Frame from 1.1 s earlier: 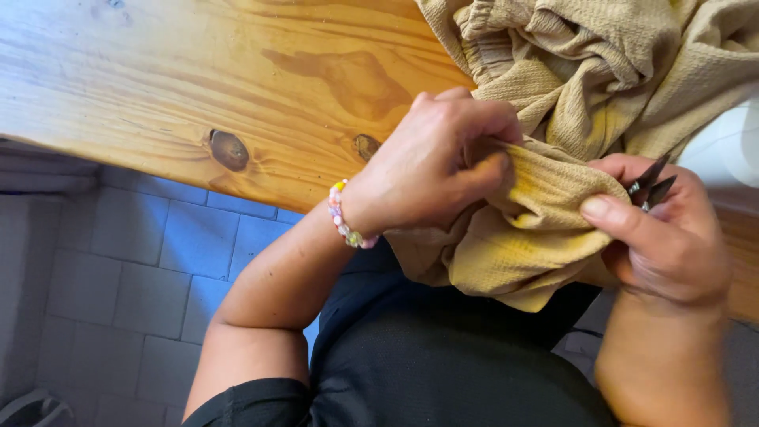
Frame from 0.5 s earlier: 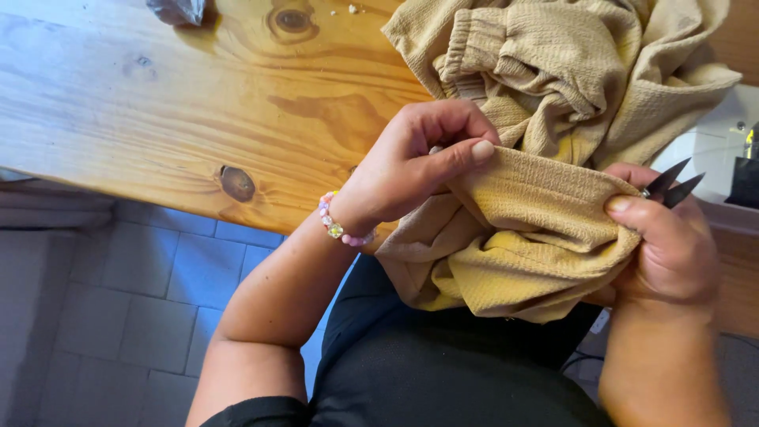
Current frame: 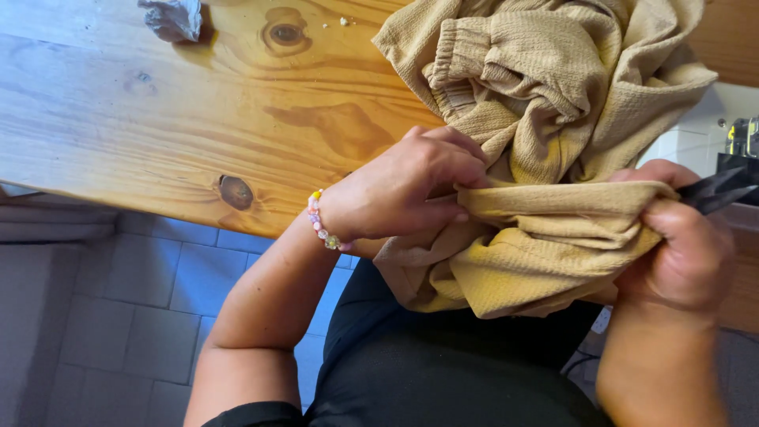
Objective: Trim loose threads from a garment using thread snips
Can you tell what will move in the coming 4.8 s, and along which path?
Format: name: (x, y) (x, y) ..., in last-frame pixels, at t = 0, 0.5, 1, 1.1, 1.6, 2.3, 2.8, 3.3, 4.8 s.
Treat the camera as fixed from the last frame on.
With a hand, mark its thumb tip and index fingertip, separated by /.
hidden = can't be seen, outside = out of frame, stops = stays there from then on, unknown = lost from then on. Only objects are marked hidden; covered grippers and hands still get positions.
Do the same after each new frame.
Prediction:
beige textured garment: (546, 154) (527, 149) (515, 142) (511, 142) (515, 142) (522, 146) (522, 140) (516, 131) (492, 141)
black thread snips: (706, 195) (633, 232) (556, 270) (512, 269) (583, 208) (564, 223) (565, 238) (593, 225) (577, 221)
left hand: (466, 220)/(482, 201) (430, 137)/(473, 113) (442, 181)/(417, 130) (443, 183)/(434, 152) (428, 211)/(461, 125) (383, 223)/(425, 184) (493, 201)/(479, 185) (513, 227)/(495, 202) (517, 231)/(489, 221)
right hand: (654, 216)/(637, 191) (520, 310)/(512, 279) (500, 244)/(516, 207) (469, 243)/(472, 207) (541, 176)/(549, 143) (561, 189)/(553, 191) (539, 211)/(549, 205) (529, 208)/(536, 145) (524, 209)/(529, 200)

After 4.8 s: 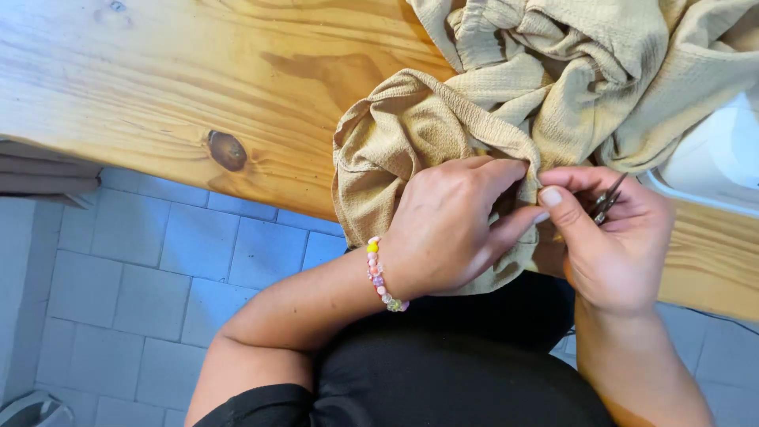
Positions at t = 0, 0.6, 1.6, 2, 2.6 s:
beige textured garment: (522, 107) (524, 110) (572, 57) (582, 59) (590, 57)
black thread snips: (605, 203) (597, 203) (658, 55) (674, 34) (670, 66)
left hand: (545, 211)/(511, 199) (536, 212)/(515, 189) (583, 61)/(581, 68) (592, 60)/(585, 60) (590, 62)/(595, 66)
right hand: (547, 186)/(553, 177) (549, 180)/(546, 175) (600, 54)/(600, 54) (611, 38)/(605, 44) (607, 58)/(610, 60)

